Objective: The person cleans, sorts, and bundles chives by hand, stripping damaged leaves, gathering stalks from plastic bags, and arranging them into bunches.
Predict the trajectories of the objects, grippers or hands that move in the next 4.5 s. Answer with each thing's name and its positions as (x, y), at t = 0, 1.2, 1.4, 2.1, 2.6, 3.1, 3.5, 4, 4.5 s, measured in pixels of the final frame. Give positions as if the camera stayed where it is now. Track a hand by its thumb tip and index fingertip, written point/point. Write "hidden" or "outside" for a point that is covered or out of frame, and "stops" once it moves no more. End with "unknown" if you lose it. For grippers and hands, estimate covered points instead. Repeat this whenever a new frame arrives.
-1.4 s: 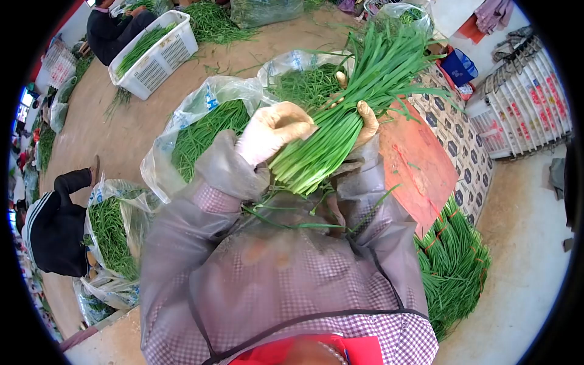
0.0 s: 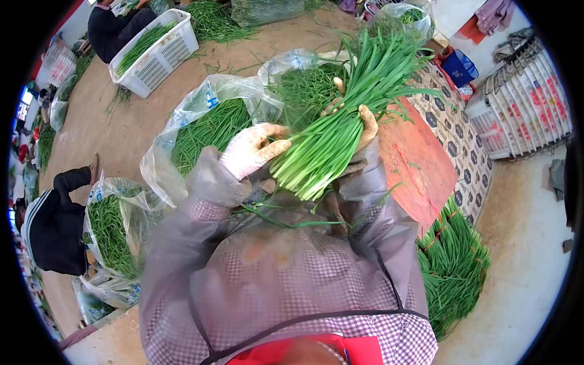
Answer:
bunch of green chives: (349, 117) (265, 106) (239, 123) (225, 132) (222, 143) (229, 149) (230, 154) (225, 160) (282, 92)
left hand: (286, 147)/(285, 134) (276, 152)/(288, 126) (252, 151)/(275, 129) (224, 144)/(255, 122) (216, 152)/(243, 148) (224, 163)/(255, 153) (222, 169)/(249, 155) (214, 168)/(249, 139) (297, 112)/(300, 90)
right hand: (365, 110)/(340, 83) (255, 130)/(261, 100) (233, 129)/(256, 101) (216, 137)/(238, 95) (208, 116)/(181, 100) (212, 76)/(210, 74) (216, 116)/(195, 117) (247, 42)/outside (278, 131)/(307, 72)

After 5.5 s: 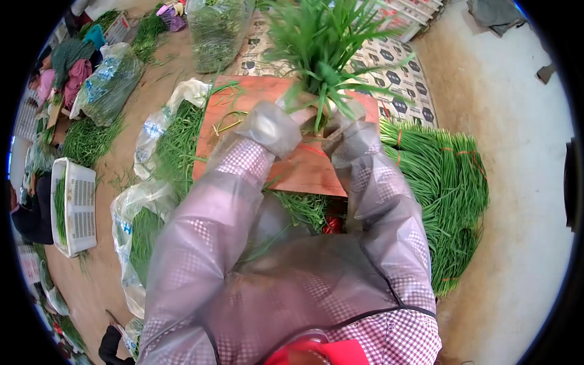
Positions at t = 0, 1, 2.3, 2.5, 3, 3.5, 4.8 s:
bunch of green chives: (321, 91) (320, 123) (324, 122) (324, 122) (326, 120) (325, 124) (326, 126)
left hand: (323, 104)/(323, 85) (330, 160)/(301, 131) (329, 166)/(300, 129) (328, 167)/(300, 128) (327, 166)/(299, 129) (329, 167)/(299, 130) (321, 187)/(317, 183)
right hand: (323, 82)/(319, 73) (322, 99)/(322, 99) (336, 109)/(335, 105) (339, 101)/(338, 98) (340, 116)/(337, 111) (329, 93)/(325, 71) (306, 142)/(297, 134)

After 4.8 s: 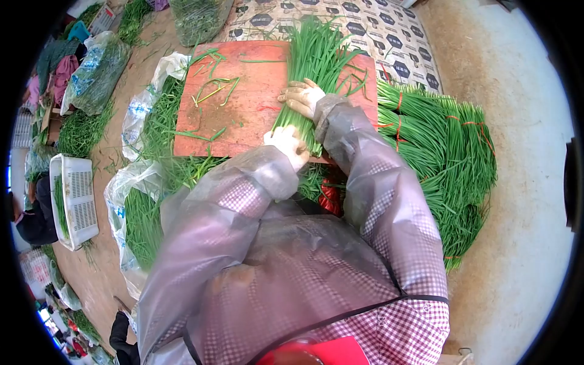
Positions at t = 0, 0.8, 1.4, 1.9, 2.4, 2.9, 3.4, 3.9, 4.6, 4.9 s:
bunch of green chives: hidden hidden hidden hidden (151, 236) (143, 226) (142, 219) (137, 214) (147, 214) (154, 223)
left hand: (307, 155)/(303, 151) (208, 232)/(213, 230) (129, 261)/(125, 250) (152, 268)/(147, 267) (172, 265)/(154, 268) (176, 247)/(154, 245) (167, 267)/(165, 261) (181, 268)/(176, 261) (177, 266)/(173, 266) (172, 258)/(170, 253)
right hand: (290, 105)/(281, 98) (290, 106)/(282, 100) (294, 105)/(280, 98) (131, 234)/(133, 234) (165, 251)/(169, 244) (154, 236)/(158, 240) (142, 221)/(145, 222) (134, 209)/(134, 212) (144, 212)/(146, 215) (147, 229)/(151, 230)

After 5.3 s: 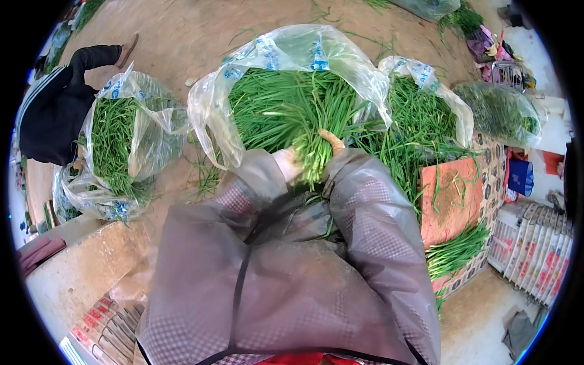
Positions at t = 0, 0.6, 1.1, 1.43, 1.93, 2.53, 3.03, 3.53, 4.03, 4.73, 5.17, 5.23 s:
bunch of green chives: (319, 130) (327, 124) (315, 126) (273, 131) (231, 135) (497, 164) (505, 224) (500, 224) (418, 228) (318, 157) (311, 154) (311, 152)
left hand: (306, 163)/(306, 159) (264, 106)/(269, 96) (294, 139)/(297, 141) (258, 164)/(259, 158) (261, 172)/(261, 156) (440, 193)/(451, 149) (494, 253)/(511, 222) (508, 245)/(507, 232) (470, 200)/(471, 192) (282, 92)/(281, 106) (256, 96)/(256, 109) (256, 96)/(256, 107)
right hand: (318, 131)/(302, 136) (325, 131)/(310, 133) (310, 135)/(299, 140) (272, 166)/(287, 132) (251, 196)/(268, 141) (471, 171)/(492, 148) (480, 230)/(498, 210) (481, 227)/(488, 206) (398, 260)/(398, 223) (360, 255)/(377, 236) (385, 249)/(387, 242) (386, 253)/(395, 243)

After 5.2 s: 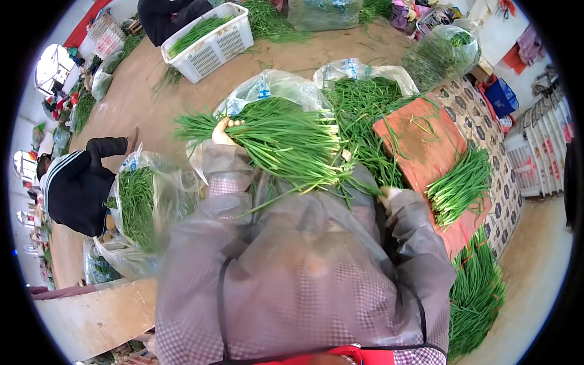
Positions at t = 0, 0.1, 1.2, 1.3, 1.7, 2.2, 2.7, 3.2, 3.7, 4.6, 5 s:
bunch of green chives: (274, 141) (274, 141) (275, 146) (272, 147) (257, 155) (254, 164) (269, 161) (258, 149) (259, 146) stops
left hand: (226, 116)/(227, 123) (226, 117)/(228, 122) (221, 126)/(220, 132) (218, 125)/(218, 132) (204, 128)/(203, 123) (197, 126)/(196, 122) (217, 115)/(219, 108) (205, 117)/(204, 112) (207, 118)/(207, 112) (211, 120)/(211, 125) (211, 129)/(213, 133)
right hand: (375, 196)/(377, 192) (379, 199)/(384, 190) (323, 168)/(326, 150) (333, 170)/(328, 161) (388, 175)/(393, 172) (353, 170)/(350, 175) (318, 166)/(315, 162) (337, 186)/(328, 175) (316, 162)/(311, 155) (332, 181)/(331, 182) (306, 175)/(317, 153)

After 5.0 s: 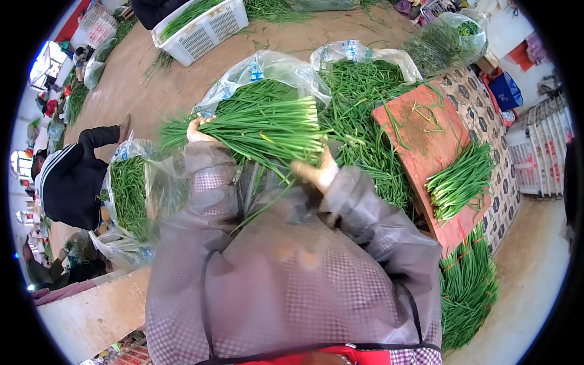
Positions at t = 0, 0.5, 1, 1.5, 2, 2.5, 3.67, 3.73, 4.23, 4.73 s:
bunch of green chives: (253, 130) (250, 132) (255, 130) (253, 135) (255, 130) (249, 127) (255, 127) (254, 131) (246, 114) (237, 131)
left hand: (198, 118)/(201, 122) (197, 123)/(201, 126) (204, 123)/(207, 126) (202, 122)/(203, 128) (197, 112)/(197, 114) (207, 101)/(208, 96) (191, 107)/(191, 103) (189, 107)/(189, 103) (174, 110)/(172, 101) (163, 116)/(163, 110)
right hand: (298, 168)/(311, 143) (355, 156)/(356, 140) (353, 140)/(348, 132) (358, 163)/(354, 158) (356, 162)/(346, 161) (307, 139)/(303, 138) (315, 165)/(311, 149) (319, 167)/(315, 162) (301, 168)/(293, 157) (371, 181)/(367, 175)

